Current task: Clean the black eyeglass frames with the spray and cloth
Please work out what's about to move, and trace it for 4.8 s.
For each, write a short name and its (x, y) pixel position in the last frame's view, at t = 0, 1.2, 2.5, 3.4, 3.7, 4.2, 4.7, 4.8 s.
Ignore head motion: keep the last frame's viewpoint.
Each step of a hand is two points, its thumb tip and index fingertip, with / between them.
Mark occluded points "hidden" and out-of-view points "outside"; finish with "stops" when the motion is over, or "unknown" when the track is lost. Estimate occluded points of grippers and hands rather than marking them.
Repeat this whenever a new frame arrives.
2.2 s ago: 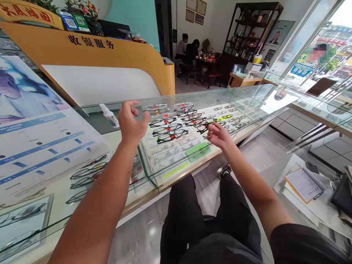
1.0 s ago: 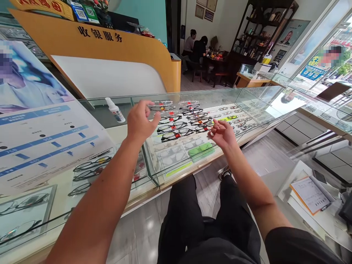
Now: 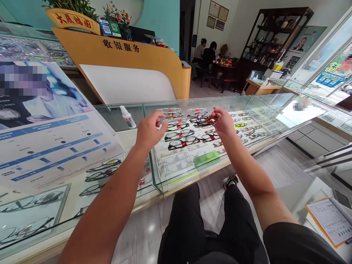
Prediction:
black eyeglasses: (206, 121) (173, 120) (167, 111) (156, 104) (155, 104) (157, 104) (160, 105) (161, 105)
left hand: (165, 122)/(165, 120) (176, 130)/(170, 111) (168, 118)/(141, 109) (149, 107)/(131, 104) (149, 107)/(131, 104) (151, 107)/(133, 104) (157, 112)/(138, 106) (158, 113)/(141, 106)
right hand: (214, 110)/(215, 108) (177, 111)/(179, 127) (174, 111)/(170, 109) (177, 107)/(175, 110) stops

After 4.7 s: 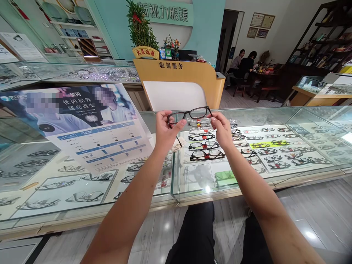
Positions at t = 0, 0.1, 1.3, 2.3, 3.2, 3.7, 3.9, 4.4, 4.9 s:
black eyeglasses: (189, 115) (190, 116) (204, 136) (208, 122) (207, 120) (203, 123) (199, 125) (197, 127) (204, 121)
small white spray bottle: (163, 120) (163, 120) (163, 120) (162, 122) (179, 121) (181, 127) (181, 127) (184, 127) (188, 127)
left hand: (185, 122)/(171, 114) (186, 123)/(173, 115) (199, 143)/(193, 112) (178, 128)/(169, 119) (188, 125)/(184, 116) (172, 110)/(185, 127) (179, 113)/(185, 126) (185, 119)/(187, 129) (191, 122)/(190, 132)

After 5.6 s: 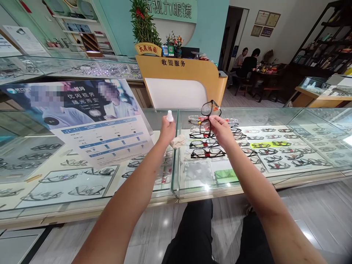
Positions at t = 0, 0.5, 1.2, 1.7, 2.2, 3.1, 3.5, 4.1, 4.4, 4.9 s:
black eyeglasses: (208, 117) (208, 117) (209, 116) (208, 117) (207, 117) (205, 119) (199, 126) (199, 127) (197, 128) (198, 130)
cream cleaning cloth: (178, 142) (178, 142) (181, 140) (178, 140) (179, 135) (182, 122) (186, 122) (188, 119) (190, 118) (193, 122)
left hand: (175, 124)/(172, 119) (172, 127)/(169, 121) (179, 144)/(178, 138) (176, 141)/(174, 139) unknown
right hand: (209, 117)/(206, 122) (209, 116)/(206, 121) (210, 116)/(206, 122) (208, 117)/(206, 122) (208, 118)/(206, 123) (205, 120)/(204, 127) (199, 127)/(198, 132) (199, 126)/(198, 133) (198, 128)/(198, 136) (198, 130)/(194, 136)

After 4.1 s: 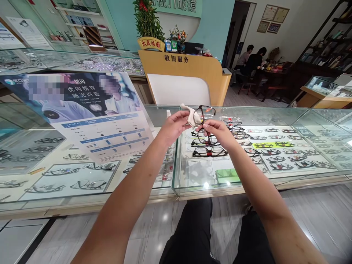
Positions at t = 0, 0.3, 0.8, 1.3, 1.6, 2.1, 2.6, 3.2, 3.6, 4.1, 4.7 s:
cream cleaning cloth: (191, 117) (193, 115) (196, 119) (196, 120) (195, 120) (195, 121) (194, 124) (196, 120) (193, 123) (194, 120) (193, 120)
left hand: (192, 117)/(189, 115) (195, 120)/(191, 111) (197, 122)/(196, 122) (199, 126)/(197, 120) (199, 122)/(197, 120) (203, 130)/(198, 123) (202, 121)/(198, 121) (201, 130)/(197, 121) (196, 117)/(193, 123) (203, 123)/(198, 119) (196, 116)/(193, 121)
right hand: (202, 124)/(201, 131) (201, 126)/(200, 134) (201, 128)/(197, 134) (202, 127)/(198, 134) (202, 128)/(198, 134) (201, 129)/(199, 135) (199, 130)/(197, 137) (203, 127)/(200, 135) (199, 130)/(197, 138) (200, 126)/(197, 134) (202, 123)/(200, 132)

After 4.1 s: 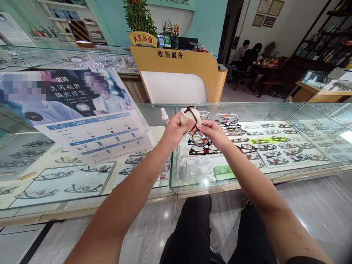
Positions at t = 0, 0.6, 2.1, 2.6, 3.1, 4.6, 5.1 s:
black eyeglasses: (196, 125) (197, 125) (194, 124) (202, 117) (197, 130) (204, 129) (205, 130)
cream cleaning cloth: (190, 117) (189, 117) (187, 117) (184, 124) (187, 138) (193, 138) (193, 137)
left hand: (198, 120)/(194, 116) (191, 114)/(189, 119) (183, 106)/(187, 117) (185, 111)/(186, 121) (192, 130)/(189, 137) (206, 133)/(201, 141) (203, 143)/(201, 138)
right hand: (195, 124)/(193, 132) (197, 121)/(196, 130) (194, 123)/(193, 133) (199, 129)/(202, 131) (204, 133)/(203, 137) (209, 134)/(207, 136) (209, 134)/(209, 136)

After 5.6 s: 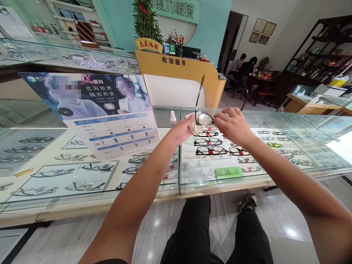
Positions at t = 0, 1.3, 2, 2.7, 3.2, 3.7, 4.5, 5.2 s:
black eyeglasses: (212, 117) (210, 113) (205, 115) (207, 115) (208, 113) (205, 114) (206, 116) (215, 109)
cream cleaning cloth: (198, 124) (206, 125) (199, 128) (199, 125) (201, 124) (196, 124) (197, 123) (193, 124)
left hand: (197, 113)/(199, 116) (207, 123)/(202, 129) (207, 120)/(202, 126) (208, 124)/(204, 121) (206, 123)/(204, 122) (204, 118)/(200, 119) (206, 118)/(203, 122) (197, 117)/(195, 121)
right hand: (217, 122)/(214, 125) (214, 113)/(208, 116) (207, 118)/(204, 122) (209, 117)/(205, 120) (209, 115)/(206, 117) (206, 119)/(203, 120) (207, 117)/(203, 121) (214, 113)/(211, 115)

